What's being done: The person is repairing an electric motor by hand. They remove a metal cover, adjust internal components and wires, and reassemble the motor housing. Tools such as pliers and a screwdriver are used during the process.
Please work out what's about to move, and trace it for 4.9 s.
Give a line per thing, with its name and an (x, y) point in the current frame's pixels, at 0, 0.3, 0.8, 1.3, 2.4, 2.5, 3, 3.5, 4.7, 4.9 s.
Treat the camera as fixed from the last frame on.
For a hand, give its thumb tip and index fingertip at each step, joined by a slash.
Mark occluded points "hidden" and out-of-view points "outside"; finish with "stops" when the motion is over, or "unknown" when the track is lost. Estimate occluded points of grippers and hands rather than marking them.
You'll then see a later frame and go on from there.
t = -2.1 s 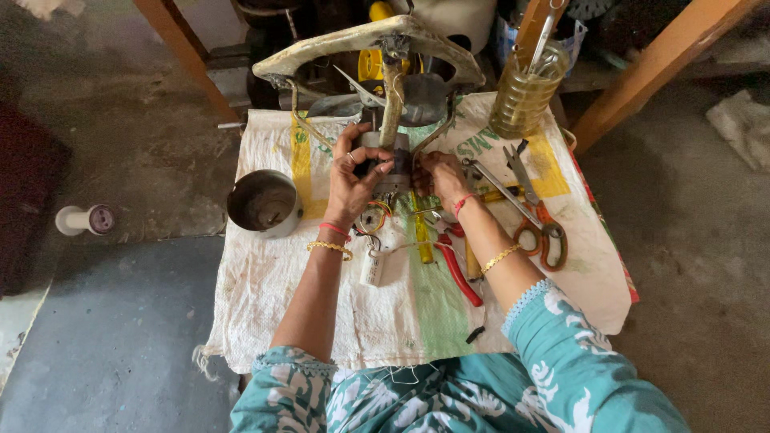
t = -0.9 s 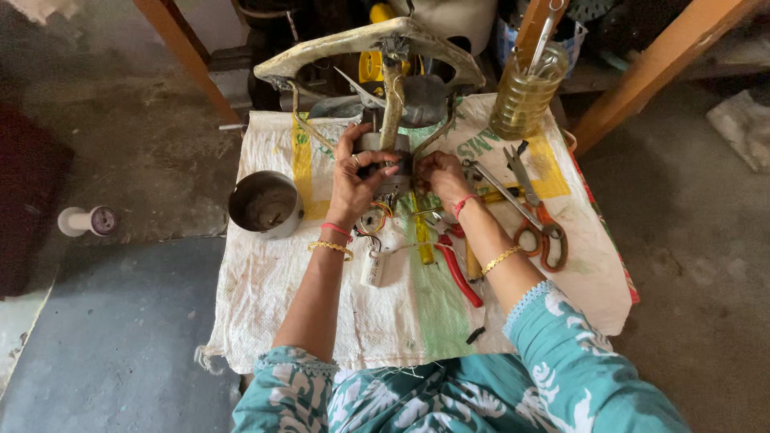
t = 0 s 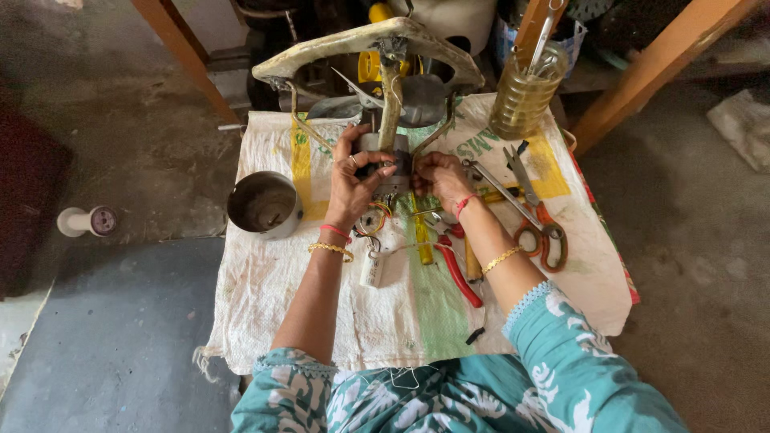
left hand: (395, 174)/(390, 159) (396, 175)/(391, 159) (401, 176)/(389, 161) (378, 153)/(380, 155) (364, 149)/(367, 157) (363, 147)/(365, 154) (354, 157)/(361, 160) (341, 212)/(359, 207) (203, 188)/(251, 191) (194, 190)/(245, 190)
right hand: (418, 167)/(417, 167) (420, 168)/(417, 169) (420, 169)/(419, 167) (422, 173)/(421, 172) (404, 186)/(415, 184) (390, 200)/(404, 189) (388, 193)/(401, 186) (354, 228)/(355, 223) (434, 178)/(442, 179) (435, 178)/(442, 180)

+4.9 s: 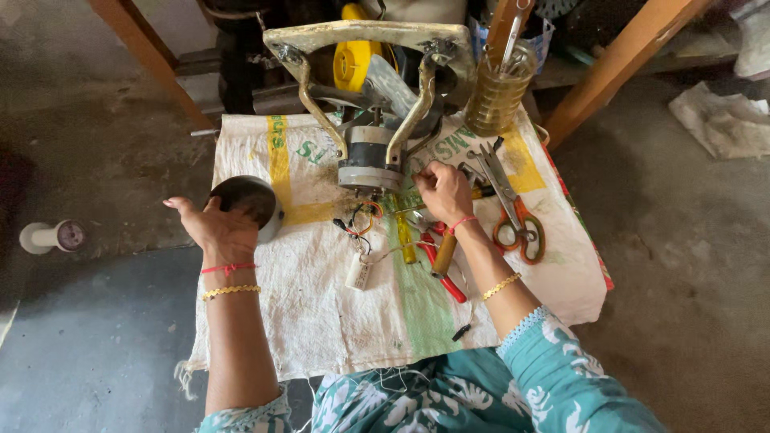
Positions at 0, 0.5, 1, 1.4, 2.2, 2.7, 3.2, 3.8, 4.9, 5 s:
left hand: (165, 197)/(220, 195) (278, 144)/(282, 140) (336, 82)/(335, 105) (348, 120)/(353, 112) (367, 145)/(363, 139) (380, 150)/(361, 157) (390, 143)/(374, 140) (379, 138)/(364, 148) (357, 141)/(363, 138) (351, 143)/(359, 127)
right hand: (415, 177)/(422, 179) (415, 171)/(423, 167) (400, 160)/(405, 150) (397, 170)/(391, 157) (397, 170)/(418, 150) (375, 178)/(392, 176) (385, 169)/(392, 168) (379, 165)/(389, 165) (390, 161)/(404, 145) (397, 159)/(413, 137)

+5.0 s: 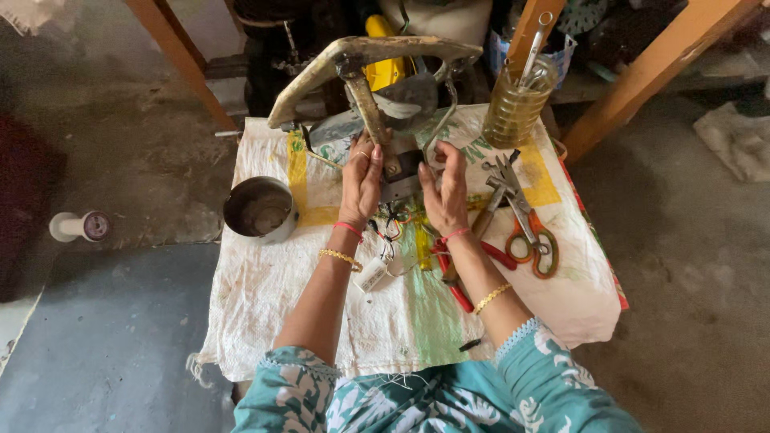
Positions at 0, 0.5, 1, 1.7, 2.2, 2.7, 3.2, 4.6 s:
left hand: (379, 148)/(387, 132) (396, 172)/(372, 148) (406, 172)/(407, 160) (405, 172)/(410, 159) (408, 170)/(407, 161) (411, 167)/(398, 167) (406, 170)/(413, 155) (408, 175)/(407, 162)

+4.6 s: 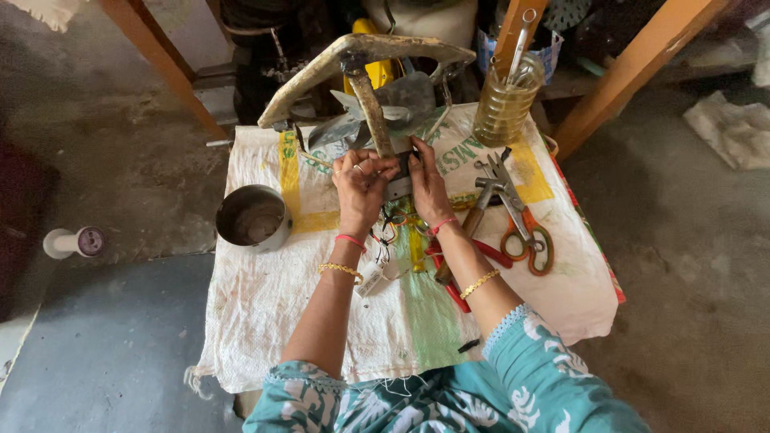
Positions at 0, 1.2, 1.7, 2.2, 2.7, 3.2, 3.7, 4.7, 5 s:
left hand: (393, 175)/(392, 162) (386, 176)/(384, 162) (384, 177)/(383, 167) (402, 168)/(375, 163) (380, 176)/(380, 163) (386, 171)/(380, 157) (396, 161)/(381, 168) stops

